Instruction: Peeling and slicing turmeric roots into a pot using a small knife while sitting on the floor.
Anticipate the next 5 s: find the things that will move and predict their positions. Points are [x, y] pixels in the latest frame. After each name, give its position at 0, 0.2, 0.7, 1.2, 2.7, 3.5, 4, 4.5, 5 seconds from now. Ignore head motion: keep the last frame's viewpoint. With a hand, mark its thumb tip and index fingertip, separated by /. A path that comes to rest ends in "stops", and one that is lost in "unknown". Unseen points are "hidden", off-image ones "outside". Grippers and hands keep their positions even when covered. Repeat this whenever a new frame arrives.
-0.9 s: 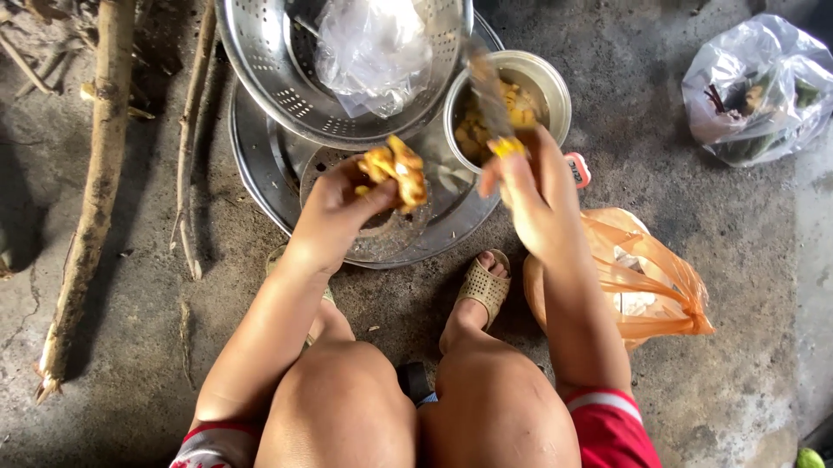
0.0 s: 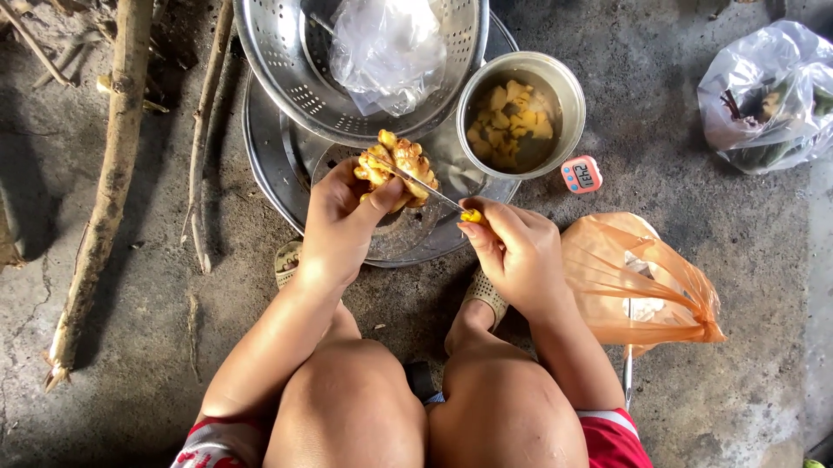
small yellow-handled knife: [440, 196] [439, 194] [432, 200] [453, 201] [430, 202] [435, 201] [428, 207] [413, 216] [417, 214]
left hand: [400, 180]/[396, 168] [396, 177]/[392, 165] [401, 178]/[396, 169] [404, 182]/[401, 171] [400, 185]/[396, 174] [398, 188]/[394, 173] [392, 186]/[386, 170] [382, 189]/[380, 173] [371, 203]/[383, 172]
right hand: [465, 226]/[462, 210] [469, 216]/[464, 206] [462, 228]/[454, 210] [477, 223]/[467, 206] [460, 227]/[453, 200] [467, 231]/[457, 201] [456, 235]/[452, 201] [445, 240]/[456, 200] [444, 242]/[455, 201]

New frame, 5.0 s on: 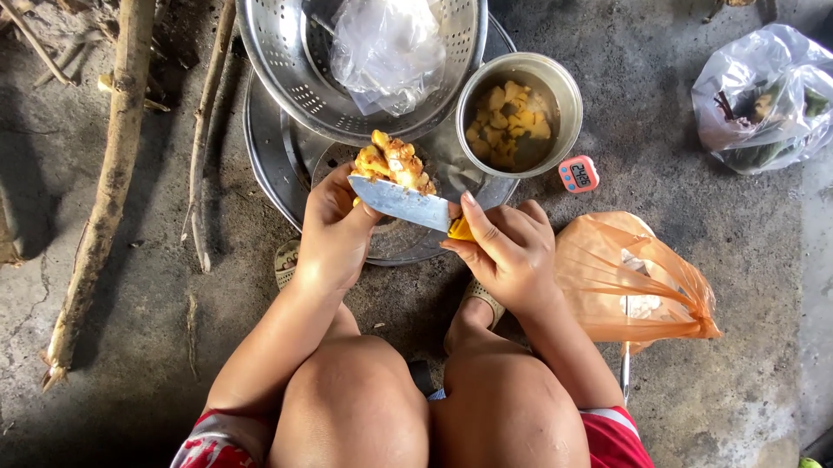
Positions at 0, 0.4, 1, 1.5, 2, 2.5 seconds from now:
knobby turmeric root: [392, 164] [392, 168] [379, 163] [374, 166] [376, 171] [367, 166]
small yellow-handled knife: [419, 211] [423, 215] [449, 219] [457, 222] [484, 175] [457, 226]
left hand: [374, 198]/[385, 169] [383, 203]/[389, 169] [383, 185]/[380, 165] [381, 182]/[374, 161] [375, 186]/[371, 162] [368, 185]/[361, 161]
right hand: [445, 239]/[456, 197] [451, 243]/[460, 199] [470, 244]/[482, 199] [484, 248]/[490, 209] [499, 227]/[518, 187] [483, 250]/[489, 211]

